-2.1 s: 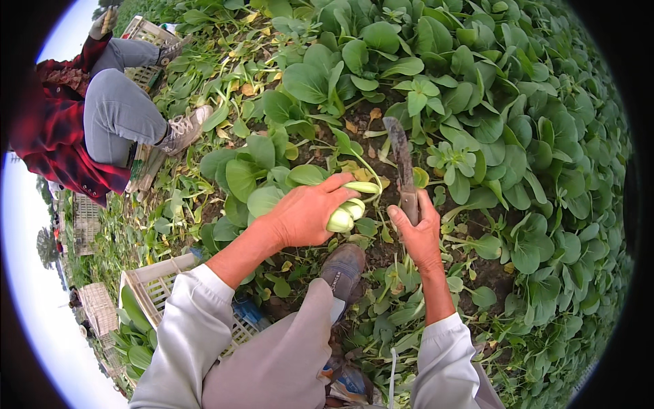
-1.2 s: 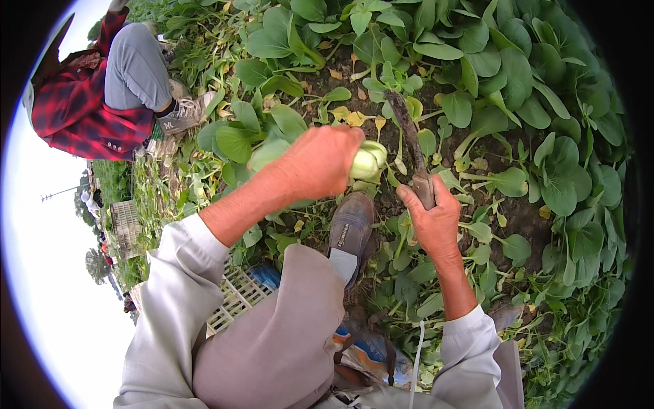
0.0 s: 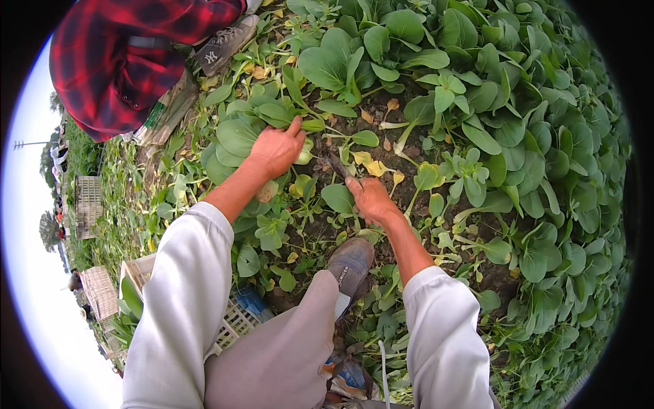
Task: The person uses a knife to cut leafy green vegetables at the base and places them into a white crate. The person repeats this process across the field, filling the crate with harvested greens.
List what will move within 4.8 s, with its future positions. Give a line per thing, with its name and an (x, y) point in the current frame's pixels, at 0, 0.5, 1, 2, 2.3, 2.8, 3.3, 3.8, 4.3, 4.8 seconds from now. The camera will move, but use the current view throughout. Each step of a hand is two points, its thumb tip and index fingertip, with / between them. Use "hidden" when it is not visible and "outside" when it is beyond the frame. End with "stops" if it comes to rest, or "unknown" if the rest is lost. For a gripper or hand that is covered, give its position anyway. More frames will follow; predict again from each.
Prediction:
harvesting knife: (341, 170) (350, 146) (345, 161) (548, 332) hidden hidden (209, 388) outside hidden hidden
bunch of bok choy: (274, 146) (276, 142) (272, 146) (451, 332) outside outside (253, 405) outside (158, 379) (165, 358)
left hand: (291, 145)/(297, 133) (289, 147)/(295, 134) (284, 150)/(301, 129) (433, 352)/(478, 318) unknown
right hand: (351, 174)/(358, 194) (352, 160)/(350, 173) (350, 168)/(361, 176) (509, 357)/(524, 337) unknown

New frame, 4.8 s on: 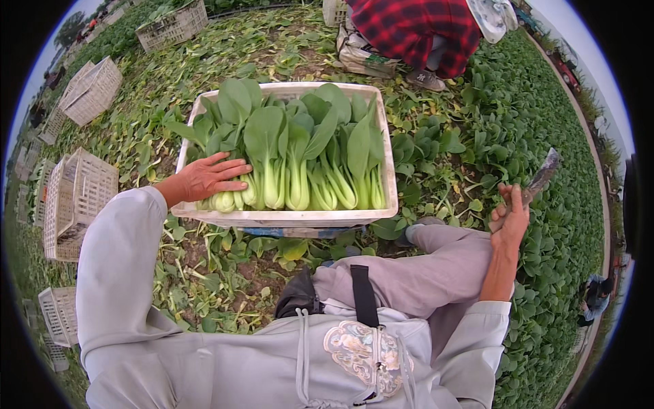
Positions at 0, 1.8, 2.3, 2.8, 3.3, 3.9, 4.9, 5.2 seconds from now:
harvesting knife: (535, 184) (534, 196) (479, 198) (463, 181) (451, 168) (453, 168) (499, 198) (495, 201)
bunch of bok choy: (220, 176) (218, 148) hidden hidden hidden hidden hidden hidden
bunch of bok choy: (488, 147) (488, 147) (488, 147) (482, 143) (469, 143) (456, 143) (493, 193) (495, 194)
left hand: (218, 183)/(246, 185) (231, 164)/(228, 140) (430, 120)/(441, 113) (466, 153)/(470, 152) (446, 146)/(467, 148) (443, 148)/(449, 142) (468, 199)/(460, 194) (474, 217)/(475, 210)
right hand: (515, 184)/(510, 186) (515, 200)/(512, 204) (475, 206)/(464, 215) (463, 190)/(455, 194) (452, 172)/(443, 179) (453, 173)/(447, 178) (488, 200)/(485, 202) (484, 205)/(482, 208)

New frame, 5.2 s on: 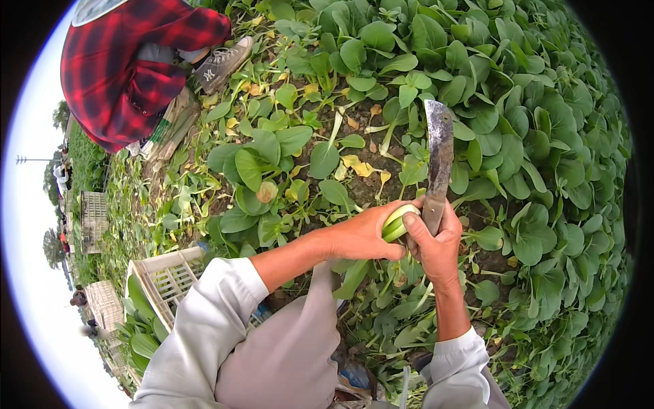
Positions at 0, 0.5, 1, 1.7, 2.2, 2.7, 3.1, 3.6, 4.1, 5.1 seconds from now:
harvesting knife: (439, 169) (326, 200) (312, 178) (303, 173) (363, 125) (440, 112) (410, 149) (308, 179) (298, 177) (455, 138)
bunch of bok choy: (378, 240) (247, 163) (244, 179) (251, 174) (279, 150) (364, 162) (357, 183) (250, 168) (249, 180) (382, 191)
left hand: (400, 250)/(410, 213) (262, 169)/(261, 154) (260, 185)/(265, 163) (263, 182)/(270, 163) (296, 176)/(311, 144) (398, 150)/(403, 137) (359, 188)/(365, 172) (263, 176)/(258, 165) (258, 188)/(253, 174) (399, 188)/(400, 165)
right hand: (411, 210)/(419, 205) (331, 217)/(342, 219) (314, 190)/(325, 195) (304, 180)/(310, 193) (357, 153)/(364, 154) (425, 149)/(426, 145) (415, 187)/(418, 178) (312, 192)/(324, 195) (303, 190)/(313, 193) (428, 175)/(428, 168)

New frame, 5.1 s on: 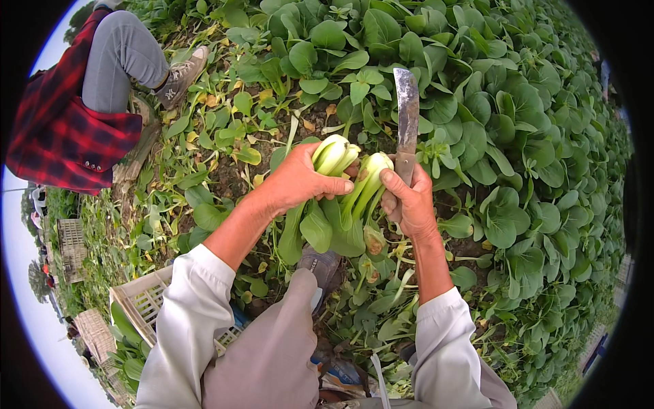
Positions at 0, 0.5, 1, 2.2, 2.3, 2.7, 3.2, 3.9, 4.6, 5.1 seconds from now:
harvesting knife: (408, 130) (417, 170) (395, 162) (178, 147) (84, 175) outside (522, 271) (520, 364) (512, 312) (484, 294)
bunch of bok choy: (332, 194) (356, 221) (347, 223) (230, 308) (196, 323) hidden outside (158, 394) stops
left hand: (352, 188)/(352, 163) (375, 168)/(360, 171) (368, 214)/(364, 181) (226, 311)/(236, 228) (169, 321)/(174, 247) unknown
right hand: (381, 171)/(383, 163) (398, 199)/(393, 198) (376, 199)/(378, 197) (208, 267)/(225, 230) (155, 287)/(169, 250) outside/(321, 374) (477, 321)/(489, 275) (472, 383)/(493, 338) (468, 338)/(480, 304) (453, 324)/(461, 300)

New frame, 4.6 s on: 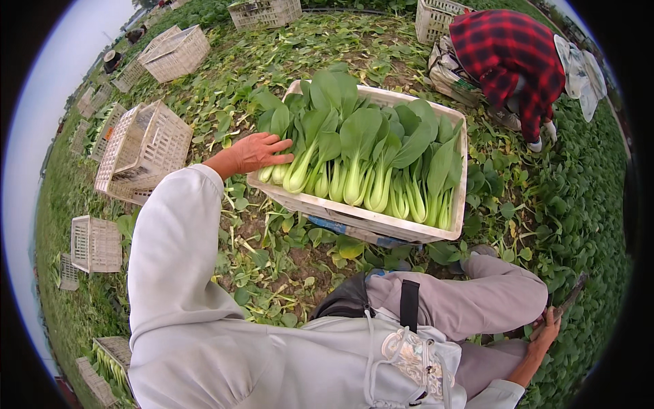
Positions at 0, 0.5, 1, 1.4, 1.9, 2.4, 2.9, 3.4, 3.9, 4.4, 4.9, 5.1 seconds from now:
harvesting knife: (568, 300) (564, 292) (559, 279) (556, 301) (521, 247) (482, 219) (470, 218) (461, 215) (523, 223) (504, 229) (484, 223) (462, 211)
bunch of bok choy: (276, 148) (279, 143) (277, 137) (295, 141) hidden hidden hidden hidden hidden hidden hidden hidden
bunch of bok choy: hidden hidden hidden hidden (507, 199) (478, 182) (466, 183) (460, 183) (503, 210) (483, 237) (475, 182) (445, 178)
left hand: (269, 159)/(288, 157) (302, 178)/(285, 136) (300, 153)/(291, 124) (313, 159)/(299, 143) (461, 146)/(464, 136) (477, 197)/(480, 195) (462, 189)/(470, 180) (454, 191)/(463, 180) (500, 213)/(508, 208) (487, 246)/(486, 240) (474, 189)/(474, 182) (449, 188)/(445, 180)
right hand: (552, 307)/(553, 305) (547, 303)/(546, 302) (545, 293)/(544, 289) (542, 305)/(542, 303) (519, 258)/(513, 262) (482, 227)/(478, 233) (471, 221)/(467, 224) (459, 220)/(455, 226) (513, 230)/(515, 230) (500, 247)/(501, 243) (484, 234)/(484, 235) (463, 222)/(461, 227)

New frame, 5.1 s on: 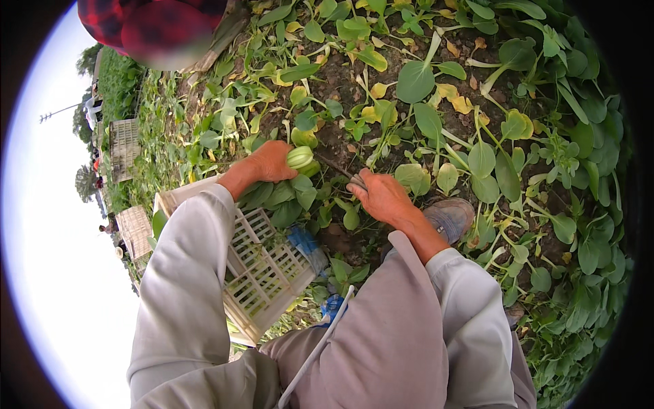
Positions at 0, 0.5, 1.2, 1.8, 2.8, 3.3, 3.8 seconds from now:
harvesting knife: (342, 172) (332, 167) (445, 112) (550, 139) (548, 142) (544, 266) (579, 223)
bunch of bok choy: (281, 166) (284, 188) (361, 160) (452, 157) (459, 212) (401, 292) (285, 382)
left hand: (294, 172)/(288, 161) (291, 202)/(293, 171) (354, 192)/(378, 152) (431, 176)/(472, 164) (477, 224)/(491, 191) (436, 308)/(472, 222) (287, 395)/(332, 316)
right hand: (353, 188)/(366, 184) (341, 178)/(354, 181) (422, 152)/(430, 145) (529, 185)/(539, 157) (537, 222)/(541, 213) (530, 315)/(570, 305) (526, 292)/(556, 262)

